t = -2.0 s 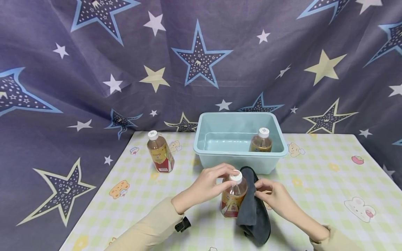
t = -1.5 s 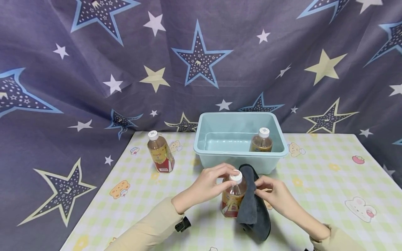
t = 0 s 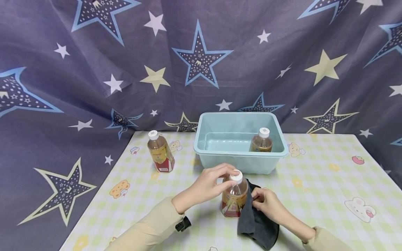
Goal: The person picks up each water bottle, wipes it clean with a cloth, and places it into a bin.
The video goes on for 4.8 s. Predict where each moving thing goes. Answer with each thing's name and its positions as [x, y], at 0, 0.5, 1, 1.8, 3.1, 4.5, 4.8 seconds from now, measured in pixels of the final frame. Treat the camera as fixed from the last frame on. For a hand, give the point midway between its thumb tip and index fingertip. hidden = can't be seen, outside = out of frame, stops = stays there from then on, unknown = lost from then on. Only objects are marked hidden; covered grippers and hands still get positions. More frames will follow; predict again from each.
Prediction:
tea bottle with white cap: [234, 198] [234, 197] [232, 191] [233, 153] [239, 128] [239, 142] [239, 143]
left hand: [233, 178] [232, 178] [229, 171] [231, 128] [238, 105] [238, 128] [238, 130]

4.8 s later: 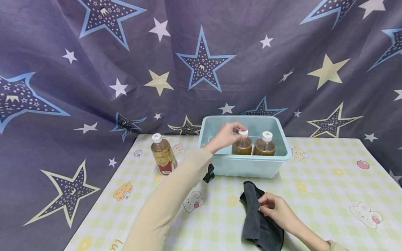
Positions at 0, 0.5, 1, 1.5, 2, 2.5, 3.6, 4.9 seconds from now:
left hand: [240, 134] [240, 134] [239, 133] [228, 131] [209, 133] [185, 133] [157, 134] [158, 139]
right hand: [251, 205] [251, 205] [252, 205] [253, 204] [254, 204] [255, 204] [261, 204] unknown

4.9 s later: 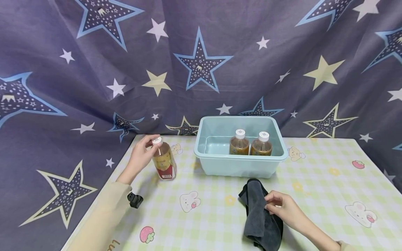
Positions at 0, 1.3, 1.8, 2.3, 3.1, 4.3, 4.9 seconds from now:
tea bottle with white cap: [163, 160] [201, 183] [223, 191] [232, 195] stops
dark gray cloth: hidden [259, 216] [257, 214] [257, 211] [254, 206] [257, 220] [252, 211]
left hand: [156, 139] [196, 163] [218, 171] [230, 176] [232, 183] stops

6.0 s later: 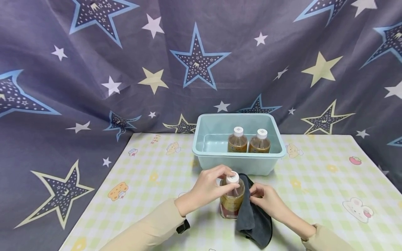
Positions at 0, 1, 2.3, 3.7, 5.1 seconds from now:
dark gray cloth: [253, 213] [252, 213] [254, 216] [256, 210] [252, 203]
right hand: [243, 195] [243, 196] [243, 198] [253, 193] [248, 186]

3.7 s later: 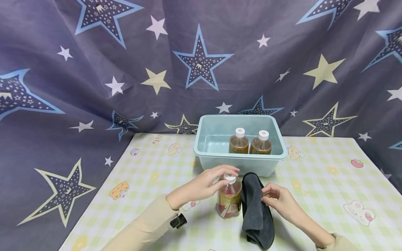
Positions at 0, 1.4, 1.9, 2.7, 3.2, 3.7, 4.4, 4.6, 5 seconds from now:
dark gray cloth: [257, 211] [253, 204] [250, 202] [252, 210] [254, 216] [254, 217] [250, 209] [250, 207] [250, 204]
right hand: [255, 195] [249, 187] [244, 183] [242, 193] [241, 199] [241, 199] [243, 190] [243, 187] [243, 186]

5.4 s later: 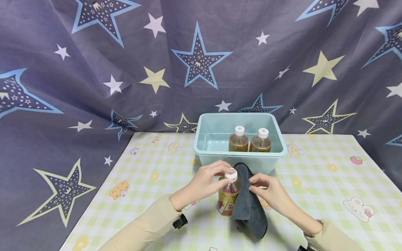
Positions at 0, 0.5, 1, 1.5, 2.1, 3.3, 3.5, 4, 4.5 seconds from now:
dark gray cloth: [249, 202] [251, 206] [252, 209] [253, 214] [252, 211] [250, 206] [251, 209] [252, 212] [252, 214]
right hand: [243, 185] [242, 187] [241, 191] [240, 196] [242, 193] [242, 189] [241, 192] [241, 196] [241, 198]

